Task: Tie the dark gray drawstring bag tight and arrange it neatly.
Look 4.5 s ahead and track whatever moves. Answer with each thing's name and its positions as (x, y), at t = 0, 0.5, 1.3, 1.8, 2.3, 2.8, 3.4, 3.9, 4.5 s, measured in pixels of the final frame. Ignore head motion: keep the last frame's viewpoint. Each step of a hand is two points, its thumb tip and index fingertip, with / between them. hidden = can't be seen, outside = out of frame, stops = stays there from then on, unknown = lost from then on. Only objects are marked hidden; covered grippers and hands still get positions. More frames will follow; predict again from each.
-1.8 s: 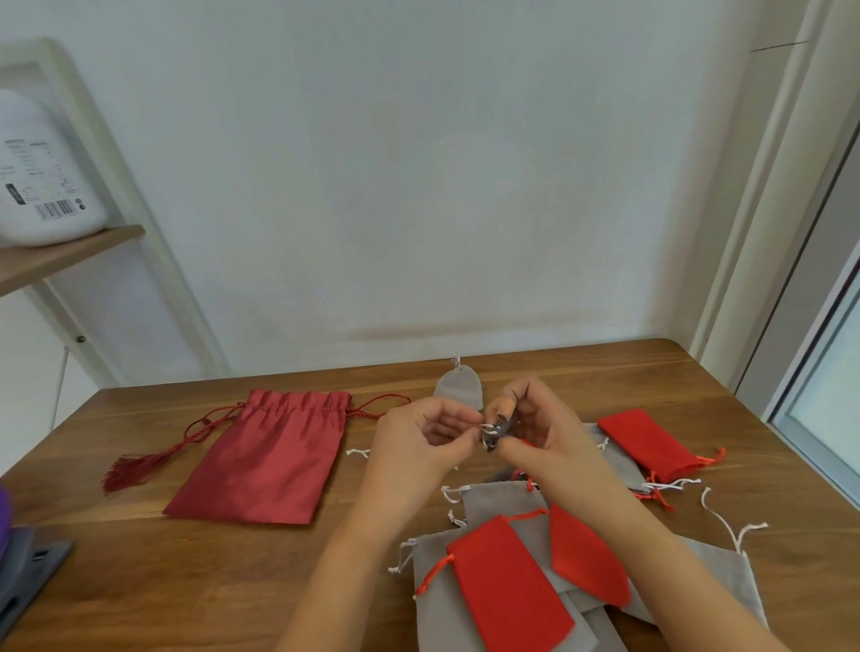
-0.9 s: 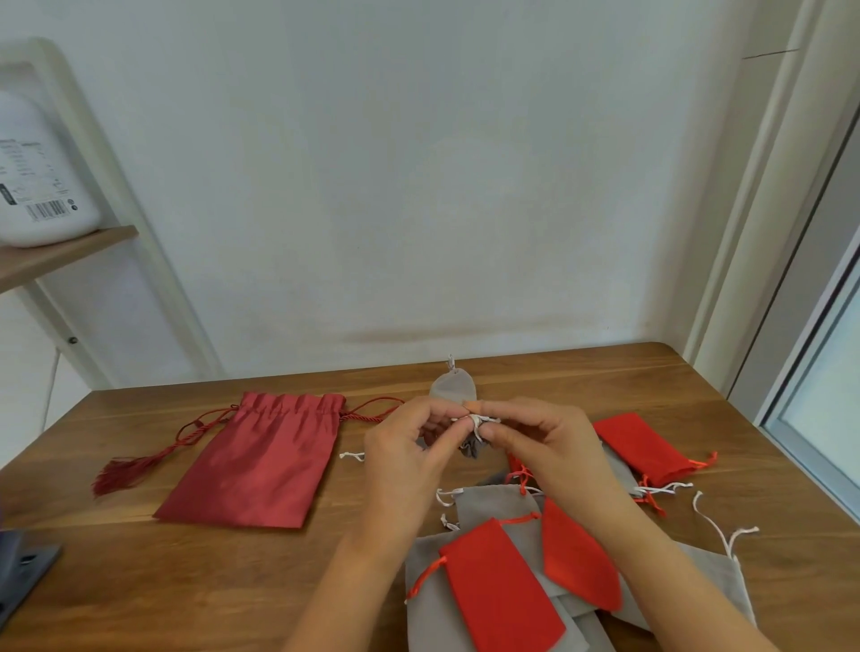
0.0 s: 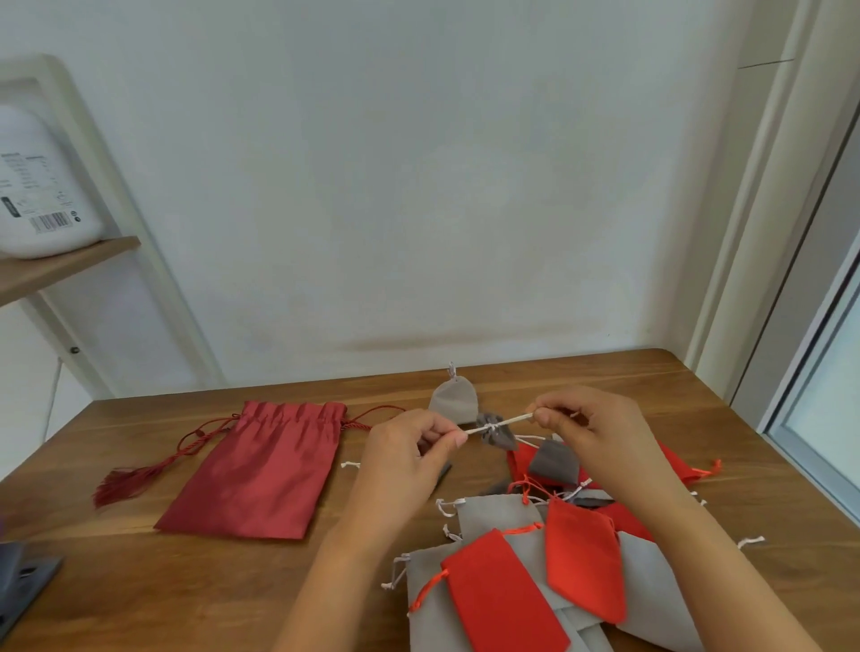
small dark gray drawstring pouch: (496, 432) (476, 467) (478, 485) (488, 487) (488, 469) (479, 453) (475, 448) (490, 467) (483, 492)
left hand: (462, 434)/(466, 439) (462, 428)/(470, 432) (467, 440)/(479, 426) (469, 471)/(484, 478) (471, 436)/(484, 454) (474, 444)/(468, 436) (465, 449)/(445, 436) (457, 445)/(436, 451) (473, 451)/(491, 452)
right hand: (538, 414)/(526, 417) (493, 451)/(479, 433) (488, 445)/(477, 436) (473, 445)/(463, 442) (479, 444)/(469, 427) (480, 444)/(471, 437) (485, 449)/(475, 444) (490, 423)/(484, 419) (492, 464)/(518, 442)

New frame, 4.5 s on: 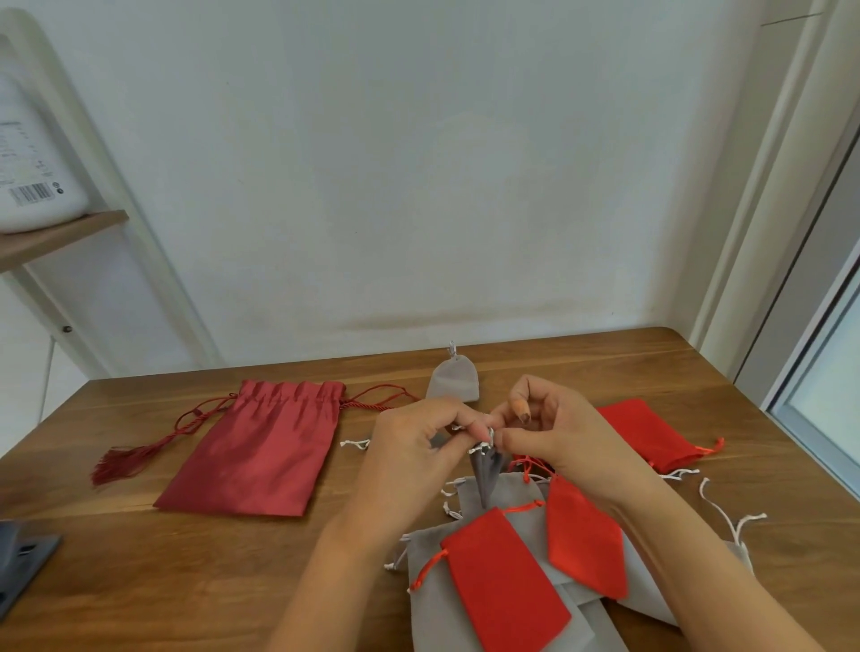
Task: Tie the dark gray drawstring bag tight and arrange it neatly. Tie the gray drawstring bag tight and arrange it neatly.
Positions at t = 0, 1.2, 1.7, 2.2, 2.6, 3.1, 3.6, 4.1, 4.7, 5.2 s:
small dark gray drawstring pouch: (485, 470) (487, 392) (491, 394) (526, 395) (519, 363) (529, 368) (538, 362) stops
light gray drawstring pouch: (624, 453) (624, 453) (624, 453) (624, 453) (624, 453) (624, 453) (624, 453) (639, 422) (629, 374) (562, 392)
red velvet drawstring pouch: (650, 434) (650, 434) (650, 434) (650, 434) (650, 434) (650, 434) (650, 434) (650, 434) (720, 455) (744, 482)
left hand: (474, 429)/(494, 430) (478, 434)/(453, 444) (464, 402)/(440, 406) (516, 401)/(519, 400) (508, 358)/(502, 364) (512, 363)/(510, 360) (526, 346)/(515, 348) (573, 480)/(565, 451) (543, 467)/(541, 466) (529, 400)/(521, 383)
right hand: (494, 443)/(521, 420) (507, 423)/(535, 416) (491, 433)/(521, 422) (545, 375)/(578, 373) (612, 382)/(613, 374) (600, 385)/(601, 395) (598, 419)/(573, 387) (607, 390)/(604, 391) (638, 336)/(642, 341) (540, 333)/(539, 343)

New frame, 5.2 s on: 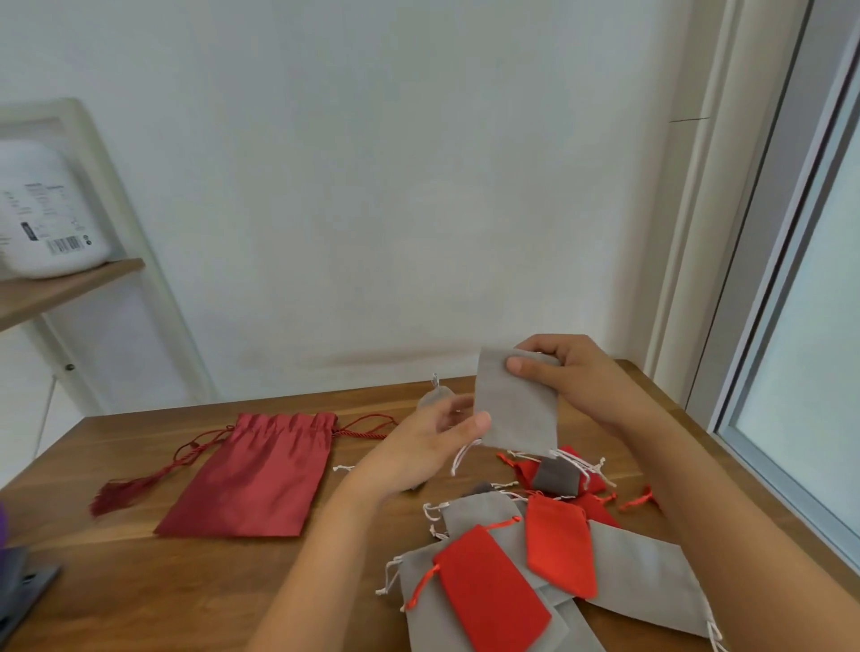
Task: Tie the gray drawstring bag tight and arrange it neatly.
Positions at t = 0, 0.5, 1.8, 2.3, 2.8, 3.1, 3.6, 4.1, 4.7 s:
light gray drawstring pouch: (517, 401) (448, 383) (490, 428) (463, 432) (472, 474) (482, 478) (474, 462) (464, 444) (474, 472)
red velvet drawstring pouch: (674, 479) (693, 501) stops
left hand: (497, 415)/(494, 405) (439, 403)/(449, 414) (422, 405)/(404, 427) (383, 390)/(393, 415) (471, 441)/(482, 449) (476, 451)/(489, 458) (460, 427)/(476, 445) (462, 444)/(468, 432) (455, 445)/(464, 435)
right hand: (506, 361)/(506, 369) (487, 403)/(470, 415) (553, 366)/(553, 368) (543, 375)/(542, 398) (470, 437)/(473, 429) (469, 438)/(489, 420) (466, 440)/(476, 422) (477, 431)/(487, 418) (462, 456)/(467, 446)

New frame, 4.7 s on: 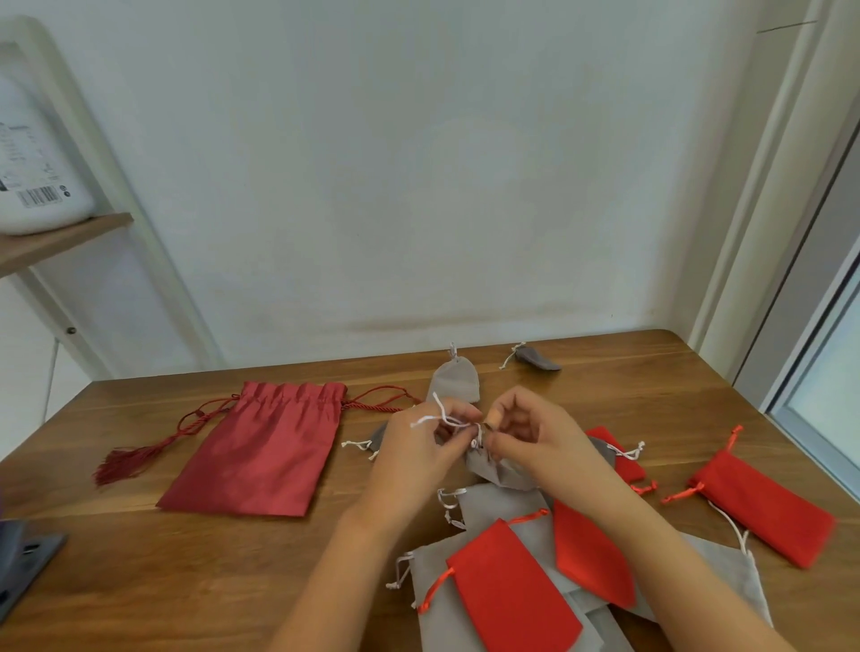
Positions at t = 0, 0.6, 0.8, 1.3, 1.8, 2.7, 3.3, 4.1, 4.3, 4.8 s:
light gray drawstring pouch: (499, 465) (488, 455) (490, 454) (482, 460) (488, 441) (494, 453) (516, 457) (489, 420) (471, 424) (484, 453)
left hand: (476, 427)/(486, 417) (476, 420)/(489, 411) (455, 413)/(464, 404) (485, 418)/(483, 407) (479, 409)/(493, 410) (429, 379)/(459, 394) (451, 387)/(457, 422) (439, 380)/(441, 412) (415, 368)/(439, 383) (481, 410)/(482, 400)
right hand: (483, 440)/(489, 429) (478, 441)/(476, 423) (482, 430)/(473, 425) (482, 430)/(478, 381) (494, 414)/(491, 411) (504, 400)/(501, 407) (534, 377)/(529, 398) (463, 479)/(454, 444) (448, 450)/(445, 458) (496, 400)/(499, 425)

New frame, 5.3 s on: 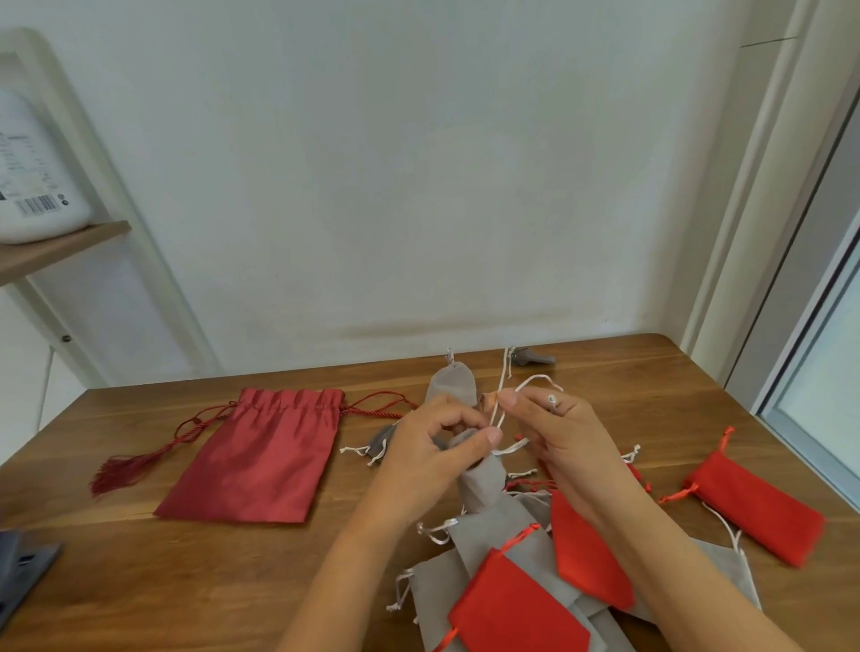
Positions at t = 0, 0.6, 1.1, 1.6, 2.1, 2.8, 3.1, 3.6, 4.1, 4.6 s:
light gray drawstring pouch: (481, 475) (446, 460) (458, 500) (466, 481) (470, 459) (501, 468) (504, 482) (497, 477) (508, 480) (519, 426)
left hand: (506, 430)/(501, 437) (451, 393)/(458, 409) (475, 443)/(481, 467) (466, 411)/(478, 427) (462, 417)/(467, 410) (479, 432)/(455, 433) (476, 431)/(473, 445) (492, 428)/(500, 413) (492, 431)/(494, 436) (496, 428)/(502, 436)
right hand: (505, 394)/(494, 411) (487, 432)/(476, 419) (483, 416)/(476, 418) (478, 433)/(472, 408) (494, 429)/(487, 429) (481, 438)/(487, 423) (495, 416)/(493, 408) (496, 442)/(511, 420) (512, 433)/(517, 422) (530, 416)/(533, 401)

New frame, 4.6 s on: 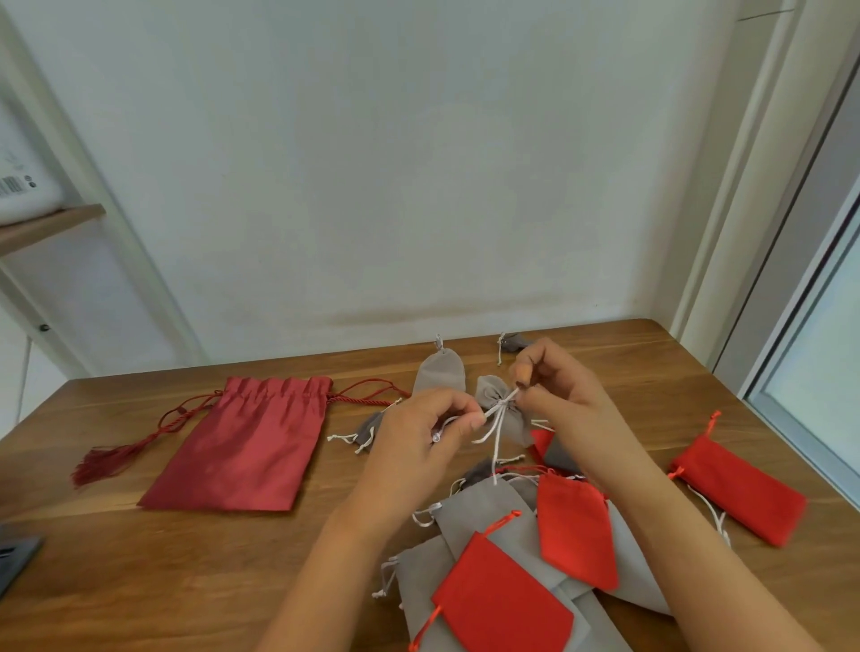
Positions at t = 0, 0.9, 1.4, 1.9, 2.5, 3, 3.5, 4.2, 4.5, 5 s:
light gray drawstring pouch: (505, 413) (509, 427) (487, 426) (484, 432) (495, 453) (513, 497) (499, 500) (492, 460) (490, 436) (496, 430)
left hand: (482, 414)/(488, 423) (481, 415)/(485, 430) (467, 387)/(473, 401) (459, 375)/(472, 401) (459, 411)/(464, 420) (477, 439)/(488, 456) (482, 447)/(482, 464) (464, 399)/(468, 431) (464, 405)/(468, 424) (462, 421)/(460, 414)
right hand: (515, 402)/(518, 386) (518, 391)/(535, 385) (517, 396)/(534, 394) (512, 398)/(523, 395) (505, 400)/(511, 404) (474, 415)/(482, 419) (474, 419)/(472, 423) (468, 411)/(464, 400) (475, 409)/(478, 413) (467, 421)/(471, 424)

